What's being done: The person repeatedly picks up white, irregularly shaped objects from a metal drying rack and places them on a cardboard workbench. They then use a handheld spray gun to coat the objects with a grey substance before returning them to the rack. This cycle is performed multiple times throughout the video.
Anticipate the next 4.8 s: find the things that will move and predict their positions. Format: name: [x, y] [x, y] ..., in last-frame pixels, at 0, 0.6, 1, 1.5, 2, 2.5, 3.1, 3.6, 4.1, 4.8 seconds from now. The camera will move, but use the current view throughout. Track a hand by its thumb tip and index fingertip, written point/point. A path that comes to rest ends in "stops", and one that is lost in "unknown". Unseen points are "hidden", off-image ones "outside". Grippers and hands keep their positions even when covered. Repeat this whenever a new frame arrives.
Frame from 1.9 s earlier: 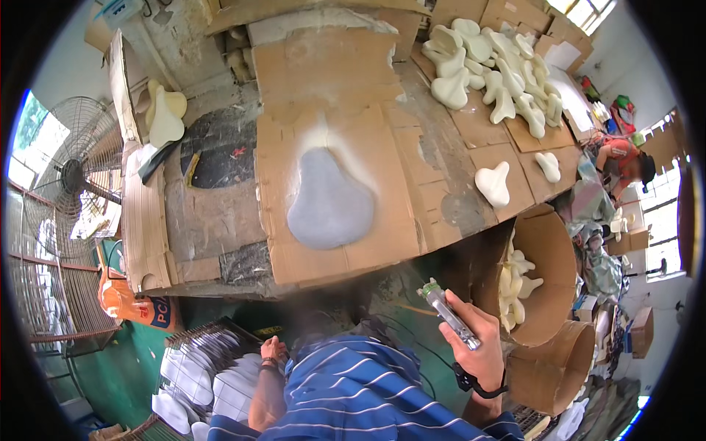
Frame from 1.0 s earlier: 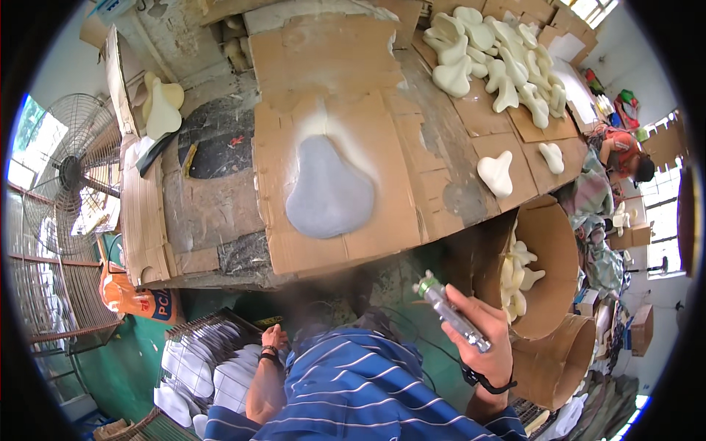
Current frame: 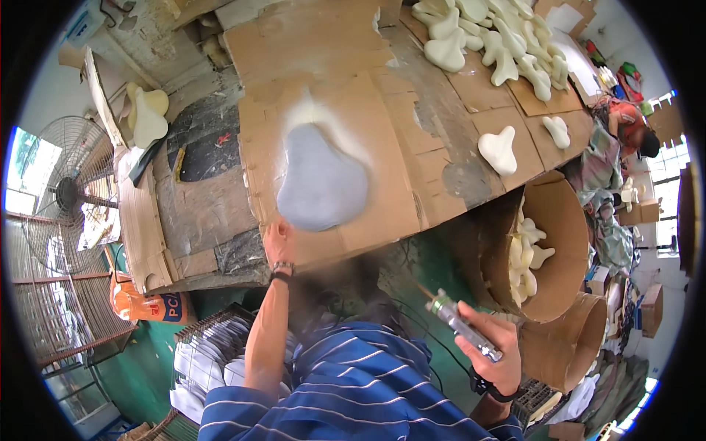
metal spray gun: [463, 326] [475, 292] [454, 274] [385, 230] [378, 249] [340, 300] [341, 295] [356, 285] [354, 297] [371, 287]
grey saddle cover: [320, 183] [322, 173] [265, 77] [231, 388] outside outside outside stops
left hand: [291, 227]/[282, 222] [283, 207]/[281, 207] [203, 160]/[201, 130] [250, 376]/[235, 362] outside outside outside outside outside [335, 367]/[326, 360]
right hand: [461, 340]/[465, 303] [468, 306]/[476, 270] [451, 287]/[447, 253] [391, 237]/[379, 229] [390, 254]/[384, 249] [345, 305]/[343, 300] [353, 297]/[351, 294] [365, 289]/[358, 286] [355, 305]/[346, 299] [371, 290]/[355, 281]

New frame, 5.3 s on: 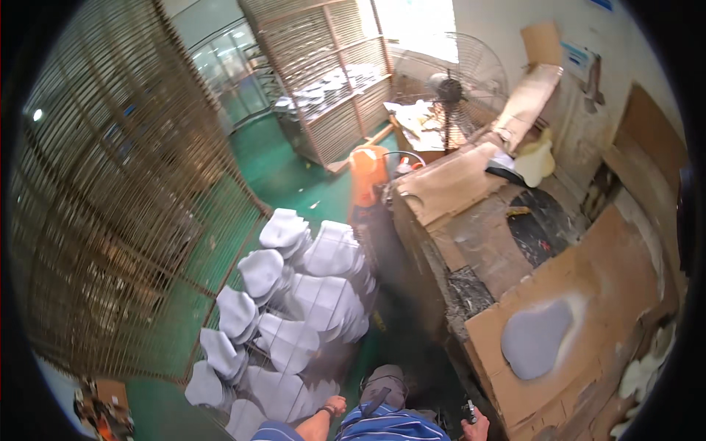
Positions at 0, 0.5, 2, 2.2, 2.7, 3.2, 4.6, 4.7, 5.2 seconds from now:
metal spray gun: [470, 412] [490, 428] outside outside outside outside outside outside outside
left hand: [347, 398]/[349, 399] [394, 329]/[401, 328] [512, 329]/[526, 312] [501, 326]/[513, 312] [424, 330]/[427, 328] [407, 331]/[404, 333] [414, 334]/[409, 337] stops
right hand: [463, 421]/[473, 408] [482, 433]/[502, 420] outside/[520, 440] outside outside/[543, 437] outside/[521, 436] outside outside outside/[532, 439]

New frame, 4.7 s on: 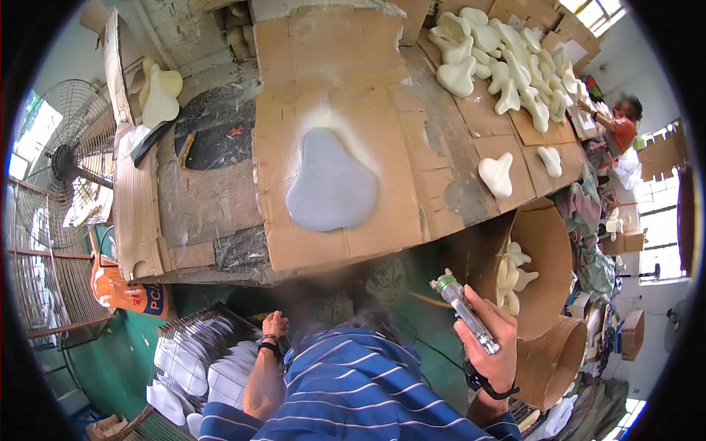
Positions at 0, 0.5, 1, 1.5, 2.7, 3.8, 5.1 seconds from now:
metal spray gun: [467, 313] [455, 322] [463, 323] [477, 328] [404, 231] [412, 234] [315, 300]
grey saddle cover: [330, 184] [330, 184] [330, 184] [330, 184] [301, 164] [250, 417] outside
left hand: [278, 311]/[281, 313] [279, 313]/[282, 316] [278, 304]/[282, 306] [303, 222]/[296, 219] [298, 170]/[297, 167] [261, 425]/[254, 420] outside
right hand: [459, 324]/[468, 288] [459, 338]/[457, 296] [468, 341]/[466, 300] [473, 342]/[479, 307] [412, 240]/[410, 229] [411, 242]/[405, 226] [328, 310]/[318, 306]

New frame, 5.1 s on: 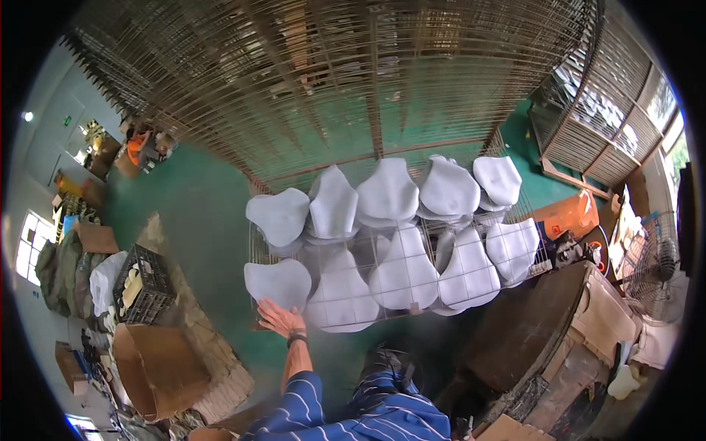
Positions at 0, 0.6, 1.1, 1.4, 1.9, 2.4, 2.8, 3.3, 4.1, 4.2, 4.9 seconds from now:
metal spray gun: [469, 428] outside outside outside outside outside outside outside outside outside outside
left hand: [292, 307]/[265, 296] [381, 345]/[376, 329] [405, 340]/[400, 335] [464, 346]/[461, 345] [446, 350]/[440, 343] [454, 357]/[452, 355] [466, 363]/[463, 358] [460, 359]/[457, 356] [459, 363]/[454, 358] [460, 363]/[455, 359] [480, 383]/[480, 381]
right hand: [457, 430]/[461, 422] [457, 440]/[463, 432] outside outside outside outside outside outside outside outside outside

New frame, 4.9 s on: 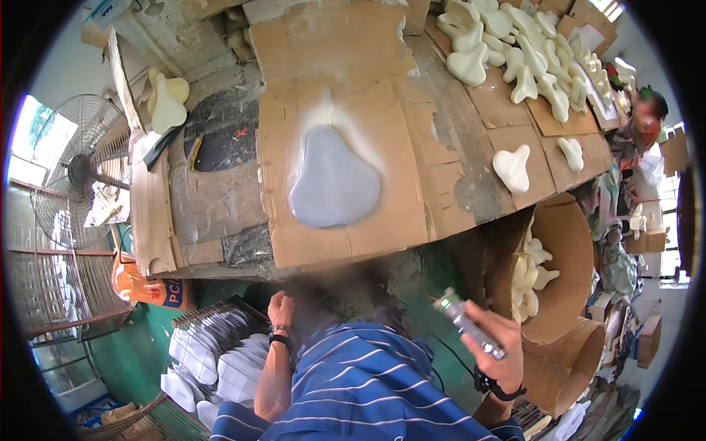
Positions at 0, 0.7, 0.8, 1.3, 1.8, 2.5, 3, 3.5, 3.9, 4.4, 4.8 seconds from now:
metal spray gun: [470, 325] [483, 305] [489, 295] [454, 280] [377, 287] [284, 348] [296, 344] [389, 312] [463, 294] [459, 287] [478, 302]
grey saddle cover: [333, 182] [329, 181] [331, 181] [307, 112] [237, 317] [320, 432] [356, 418] stops
left hand: [286, 296]/[285, 291] [304, 219]/[296, 213] [302, 215]/[295, 208] [257, 139]/[258, 127] [228, 358]/[213, 340] outside [350, 433]/[349, 437] [280, 341]/[275, 336] [293, 336]/[292, 331] [293, 330]/[291, 326] [297, 332]/[294, 327]
right hand: [470, 336]/[475, 300] [480, 318]/[486, 283] [482, 307]/[489, 275] [454, 295]/[451, 260] [388, 293]/[367, 273] [297, 352]/[274, 348] [308, 348]/[282, 340] [393, 322]/[380, 296] [456, 308]/[463, 271] [452, 302]/[457, 261] [468, 321]/[472, 284]

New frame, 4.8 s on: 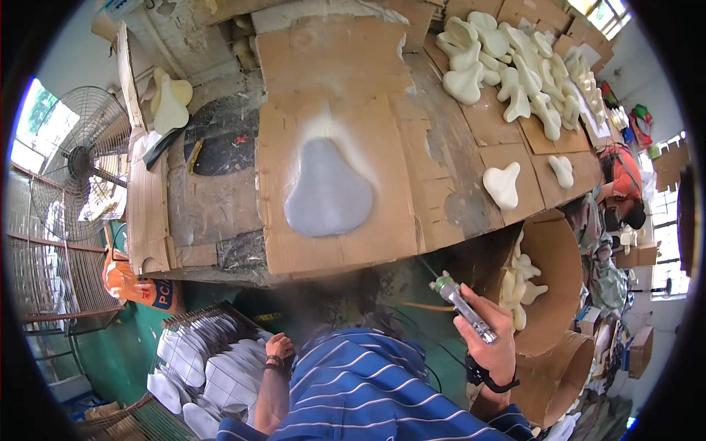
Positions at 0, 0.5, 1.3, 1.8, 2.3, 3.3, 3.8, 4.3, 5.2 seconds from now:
metal spray gun: [464, 309] [430, 295] [448, 319] [447, 328] [468, 327] [390, 303] [327, 349] [276, 389] [351, 338]
grey saddle cover: [328, 193] [328, 193] [328, 193] [328, 193] [332, 193] [180, 225] [220, 417] outside [265, 424]
left hand: [285, 338]/[283, 332] [283, 330]/[280, 325] [283, 324]/[281, 318] [283, 308]/[282, 303] [302, 226]/[294, 223] [187, 287]/[181, 270] [227, 424]/[217, 416] outside [278, 354]/[268, 350]
right hand: [455, 326]/[459, 292] [425, 308]/[432, 271] [445, 331]/[449, 295] [444, 342]/[448, 308] [466, 336]/[472, 304] [395, 319]/[384, 291] [330, 352]/[303, 341] [285, 393]/[262, 384] [361, 364]/[344, 337]

